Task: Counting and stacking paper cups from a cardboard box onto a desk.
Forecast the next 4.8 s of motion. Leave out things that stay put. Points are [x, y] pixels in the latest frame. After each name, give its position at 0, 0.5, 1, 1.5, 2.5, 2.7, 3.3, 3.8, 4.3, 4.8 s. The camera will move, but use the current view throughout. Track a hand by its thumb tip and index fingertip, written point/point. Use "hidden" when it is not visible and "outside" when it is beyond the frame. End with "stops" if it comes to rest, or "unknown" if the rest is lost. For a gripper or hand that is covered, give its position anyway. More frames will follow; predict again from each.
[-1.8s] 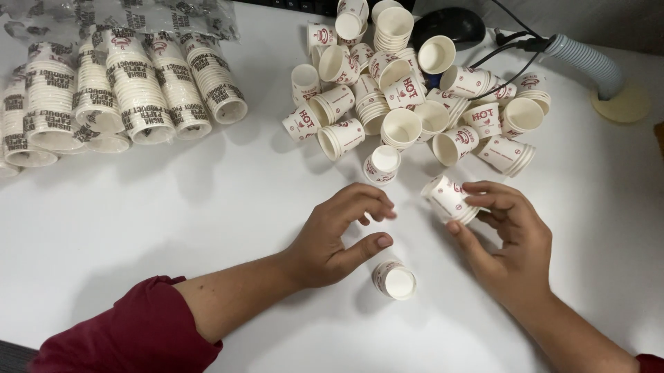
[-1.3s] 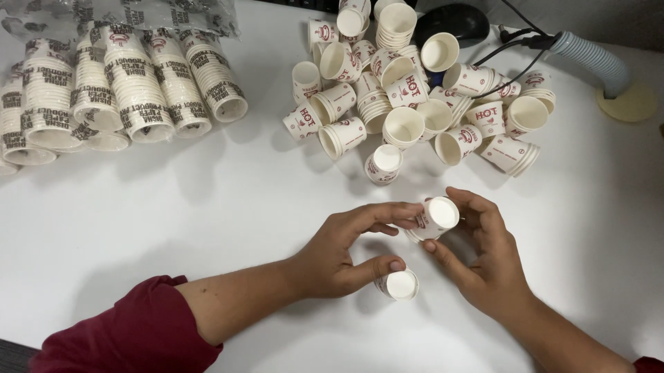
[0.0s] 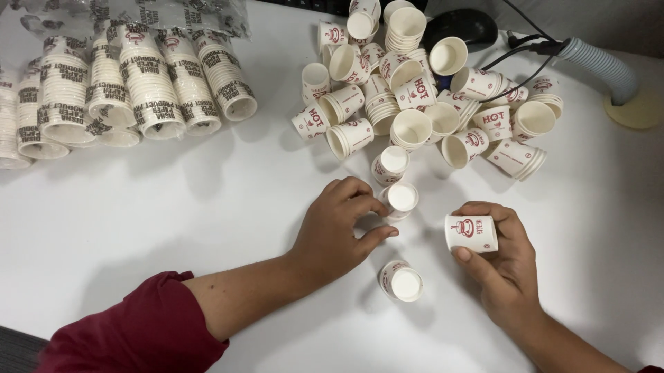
short stack of red-printed paper cups: [399, 200] [423, 196] [436, 156] stops
white paper cup with red print: [471, 234] [441, 244] [450, 239] [434, 267] [418, 280] [417, 279] [411, 278] [407, 280] stops
white paper cup with red print: [391, 164] [391, 164] [391, 164] [391, 164] [391, 164] [391, 164] [391, 164] [391, 164] [396, 163] [424, 195]
left hand: [392, 236]/[382, 215] [397, 241]/[408, 216] [397, 240]/[403, 218] [406, 282]/[419, 249] [395, 292]/[406, 272] [394, 291]/[408, 271] [395, 296]/[396, 280] [400, 294]/[400, 277] [400, 240]/[383, 154] [395, 245]/[402, 177]
right hand: [459, 251]/[469, 214] [447, 259]/[439, 220] [448, 256]/[453, 215] [446, 289]/[452, 243] [432, 294]/[432, 279] [431, 292]/[431, 278] [431, 299]/[425, 281] [420, 292]/[417, 266] [449, 245]/[434, 211] [421, 252]/[408, 208]

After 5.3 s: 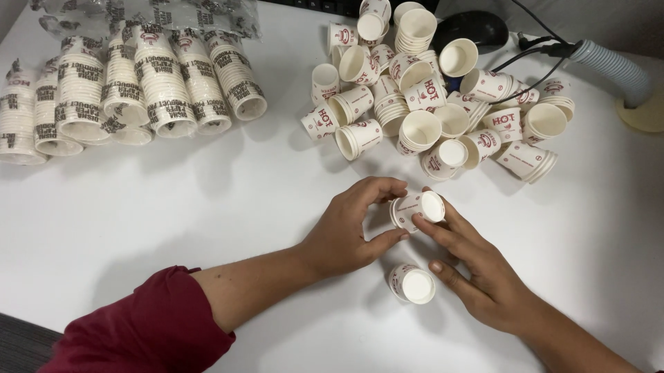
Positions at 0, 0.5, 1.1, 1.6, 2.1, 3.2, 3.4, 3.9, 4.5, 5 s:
white paper cup with red print: [420, 209] [455, 198] [471, 231] [458, 241] [457, 256] [439, 270] [440, 276] [432, 287] [423, 281] [419, 273]
white paper cup with red print: [395, 213] [393, 196] [390, 161] stops
left hand: [405, 236]/[404, 188] [388, 219]/[380, 177] [390, 218]/[384, 200] [414, 284]/[429, 247] [422, 300]/[441, 266] [423, 295]/[431, 262] [425, 299]/[431, 272] [417, 305]/[421, 287] [404, 295]/[410, 279] [400, 295]/[413, 264]
right hand: [429, 267]/[413, 219] [449, 256]/[452, 203] [470, 254]/[485, 234] [457, 264]/[477, 225] [455, 278]/[480, 253] [440, 298]/[450, 249] [438, 303]/[448, 264] [433, 304]/[441, 280] [427, 302]/[435, 279] [425, 295]/[425, 264]

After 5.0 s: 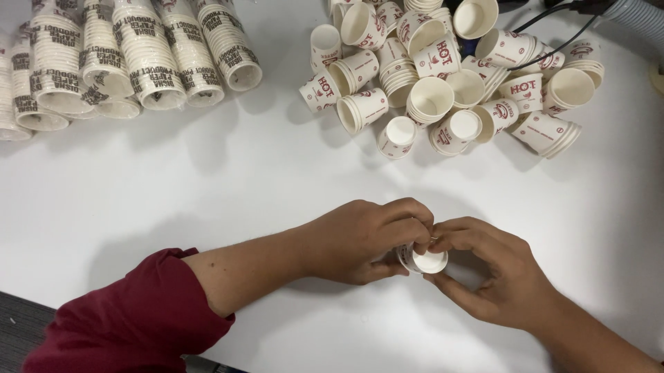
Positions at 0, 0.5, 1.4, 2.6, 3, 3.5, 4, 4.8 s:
white paper cup with red print: [397, 137] [397, 137] [397, 137] [415, 194] [423, 194] [445, 268] [462, 257] [451, 255]
left hand: [405, 279]/[420, 248] [408, 278]/[430, 234] [419, 270]/[426, 244] [393, 211]/[410, 177] [397, 208]/[412, 184] [429, 293]/[430, 244] [431, 282]/[434, 259] [427, 277]/[435, 238]
right hand: [430, 279]/[432, 247] [428, 278]/[434, 249] [430, 282]/[432, 267] [440, 251]/[428, 208] [449, 260]/[435, 206] [432, 292]/[455, 241] [456, 279]/[459, 228] [458, 276]/[469, 229]

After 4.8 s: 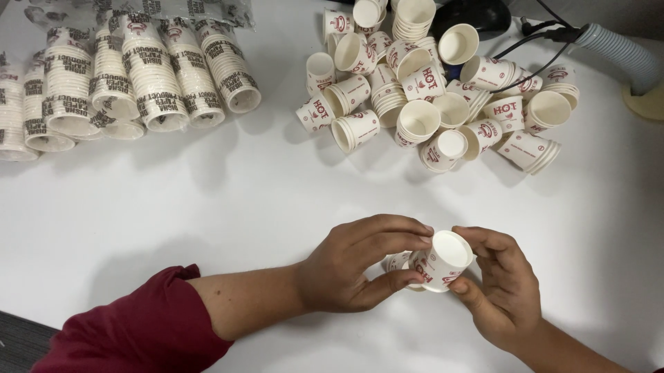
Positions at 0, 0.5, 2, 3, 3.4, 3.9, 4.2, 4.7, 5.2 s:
white paper cup with red print: [442, 261] [430, 279] [416, 270] [415, 277] stops
short stack of nested paper cups: [355, 131] [355, 131] [355, 131] [427, 208] [400, 190] [377, 146] stops
white paper cup with red print: hidden hidden hidden [432, 207] [441, 198] [478, 190] [494, 215] [465, 238] [468, 250]
left hand: [419, 284]/[425, 245] [410, 291]/[432, 278] [411, 285]/[402, 264] [397, 219]/[396, 204] [385, 200]/[385, 184] [392, 219]/[387, 200] [401, 225]/[400, 196] [420, 324]/[444, 254] [422, 299]/[441, 249]
right hand: [453, 282]/[461, 235] [427, 297]/[446, 259] [433, 277]/[426, 263] [448, 275]/[416, 229] [449, 272]/[422, 218] [465, 250]/[471, 197] [487, 252]/[507, 225] [462, 266]/[485, 246] [462, 273]/[499, 251]

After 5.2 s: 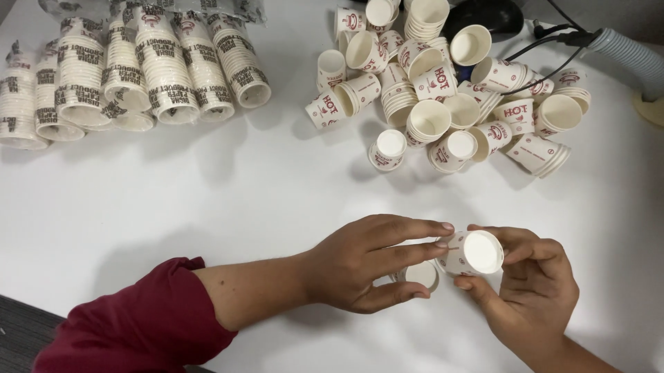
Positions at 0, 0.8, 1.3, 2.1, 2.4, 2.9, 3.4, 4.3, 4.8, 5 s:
short stack of nested paper cups: [387, 150] [387, 150] [387, 150] [387, 150] [387, 150] [387, 150] [387, 150] [387, 150] [387, 150] [416, 181]
white paper cup with red print: [472, 253] [458, 254] [456, 279] [445, 270] [440, 279] [426, 267] [427, 264] [422, 265] [423, 272] [423, 272]
left hand: [426, 299]/[445, 249] [423, 277]/[442, 270] [431, 301]/[445, 278] [423, 301]/[428, 268] [413, 292]/[434, 277] [404, 281]/[411, 269] [408, 280]/[415, 264] [408, 287]/[419, 264] [397, 206]/[376, 128] [397, 217]/[400, 158]
right hand: [465, 276]/[502, 255] [466, 274]/[482, 240] [452, 301]/[467, 249] [458, 291]/[481, 253] [444, 304]/[473, 261] [434, 287]/[443, 262] [440, 283]/[445, 263] [439, 285]/[439, 272] [477, 252]/[445, 213] [450, 257]/[425, 219]

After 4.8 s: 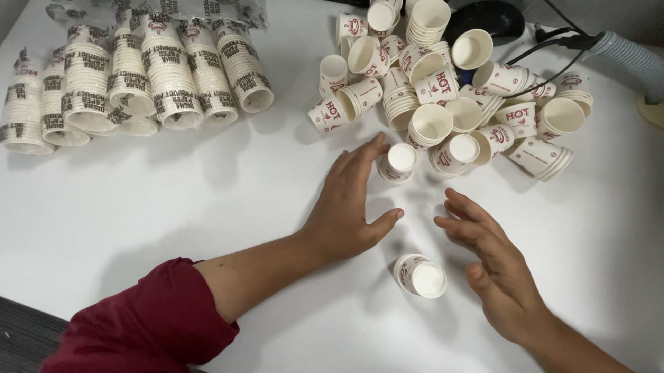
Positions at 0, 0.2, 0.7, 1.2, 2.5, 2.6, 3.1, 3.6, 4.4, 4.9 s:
short stack of nested paper cups: [397, 163] [418, 191] [423, 214] [400, 217] [399, 156] stops
white paper cup with red print: hidden hidden [431, 213] [429, 215] [472, 248] [473, 253] [457, 286] [445, 280] [431, 277] [428, 280]
left hand: [398, 213]/[379, 136] [398, 224]/[402, 166] [414, 245]/[419, 196] [406, 240]/[406, 200] [420, 315]/[440, 258] [419, 328]/[445, 266] [428, 300]/[445, 285] [421, 292]/[435, 278] [417, 292]/[414, 284] [423, 298]/[417, 282]
right hand: [477, 261]/[445, 221] [449, 266]/[425, 227] [454, 290]/[424, 224] [459, 293]/[426, 225] [482, 266]/[491, 226] [483, 269]/[486, 229] [465, 299]/[470, 261] [453, 296]/[456, 272] [449, 296]/[444, 277] [442, 289]/[442, 264]

